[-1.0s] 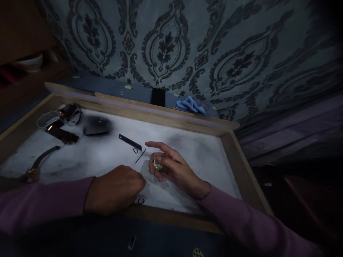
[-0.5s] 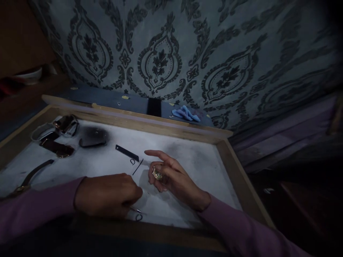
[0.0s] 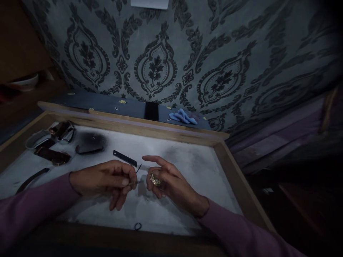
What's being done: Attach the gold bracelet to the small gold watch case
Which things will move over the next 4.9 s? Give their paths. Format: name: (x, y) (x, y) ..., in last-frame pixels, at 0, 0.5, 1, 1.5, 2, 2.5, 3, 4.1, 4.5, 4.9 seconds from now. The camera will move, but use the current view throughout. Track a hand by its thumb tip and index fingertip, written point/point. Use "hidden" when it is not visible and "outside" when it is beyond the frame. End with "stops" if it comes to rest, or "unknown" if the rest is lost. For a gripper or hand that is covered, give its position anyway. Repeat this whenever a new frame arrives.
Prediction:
thin metal spring bar tool: (136, 183) (137, 177) (141, 175) stops
left hand: (132, 183)/(133, 187) (139, 171)/(134, 179) (142, 172)/(140, 178) (143, 173)/(140, 181) (143, 174)/(139, 183) (143, 174)/(139, 184) (142, 174)/(139, 184) (143, 172)/(137, 183) (144, 170)/(138, 182) (142, 173)/(140, 184)

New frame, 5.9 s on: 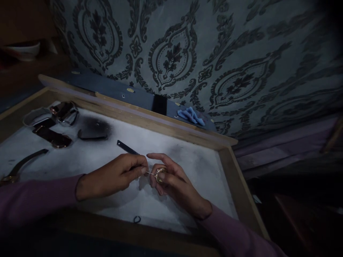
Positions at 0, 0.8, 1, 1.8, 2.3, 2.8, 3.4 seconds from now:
small gold watch case: (160, 175) (160, 175) (159, 175) (161, 174) (160, 173) (164, 166) (162, 169)
thin metal spring bar tool: (150, 173) (150, 172) (149, 172) (134, 168) (122, 177) (108, 189) (108, 189)
left hand: (150, 170)/(146, 180) (150, 168)/(144, 179) (149, 168)/(146, 180) (133, 162)/(130, 169) (153, 174)/(149, 177) (144, 156)/(143, 157) (110, 161)/(112, 166)
right hand: (156, 172)/(147, 157) (156, 173)/(147, 157) (155, 173)/(146, 157) (156, 173)/(147, 157) (155, 173)/(149, 156) (160, 165)/(154, 153) (156, 169)/(150, 168)

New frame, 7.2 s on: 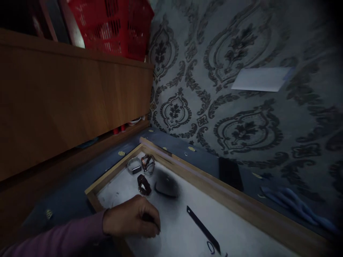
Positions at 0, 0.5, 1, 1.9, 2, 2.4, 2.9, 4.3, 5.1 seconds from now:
short black watch strap piece: (165, 194) (165, 194) (165, 194) (172, 197) (174, 200) (189, 229) outside outside outside
left hand: (155, 234)/(160, 241) (152, 199)/(152, 207) (182, 256)/outside (173, 199)/(173, 201) (177, 201)/(176, 204) outside outside outside outside

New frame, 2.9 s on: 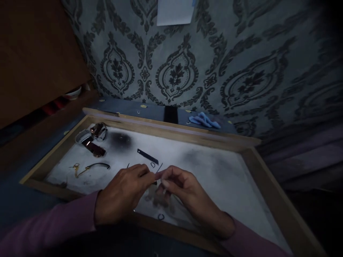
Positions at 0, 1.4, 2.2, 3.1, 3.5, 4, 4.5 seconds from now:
short black watch strap piece: (154, 183) (156, 167) (155, 169) stops
left hand: (146, 182)/(148, 191) (167, 171)/(164, 177) (170, 173)/(164, 176) (167, 178)/(164, 183) (165, 176)/(162, 182) (164, 173)/(162, 180) (162, 172)/(163, 180)
right hand: (160, 179)/(162, 182) (165, 173)/(168, 169) (164, 176)/(169, 166) (163, 180)/(166, 168) (161, 178)/(166, 171) (163, 172)/(162, 179) (162, 173)/(162, 180)

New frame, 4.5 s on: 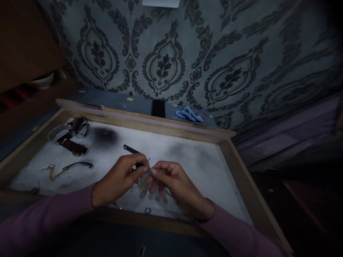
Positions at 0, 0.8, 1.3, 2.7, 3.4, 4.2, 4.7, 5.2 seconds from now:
left hand: (148, 168)/(149, 175) (151, 165)/(151, 172) (151, 165)/(151, 172) (148, 166)/(146, 173) (150, 171)/(146, 176) (150, 169)/(149, 174) (154, 171)/(148, 176) (154, 167)/(146, 175)
right hand: (148, 169)/(148, 176) (150, 167)/(148, 174) (149, 169)/(149, 173) (147, 169)/(147, 176) (143, 174)/(148, 180) (147, 170)/(148, 177) (147, 175)/(145, 182) (147, 170)/(146, 177)

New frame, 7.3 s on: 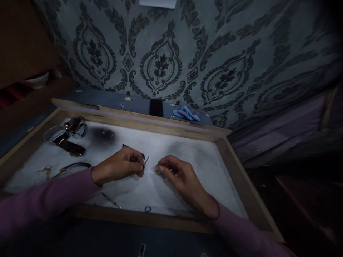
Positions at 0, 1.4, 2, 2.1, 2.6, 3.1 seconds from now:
small gold watch case: (158, 170) (145, 163) (145, 163) stops
short black watch strap piece: (143, 167) (134, 155) (133, 157) stops
left hand: (145, 169)/(144, 169) (139, 157)/(138, 160) (141, 161)/(140, 163) stops
right hand: (157, 167)/(156, 169) (145, 160)/(144, 159) (144, 160)/(144, 159) (144, 159)/(144, 159) (144, 162)/(143, 157) (144, 162)/(142, 158)

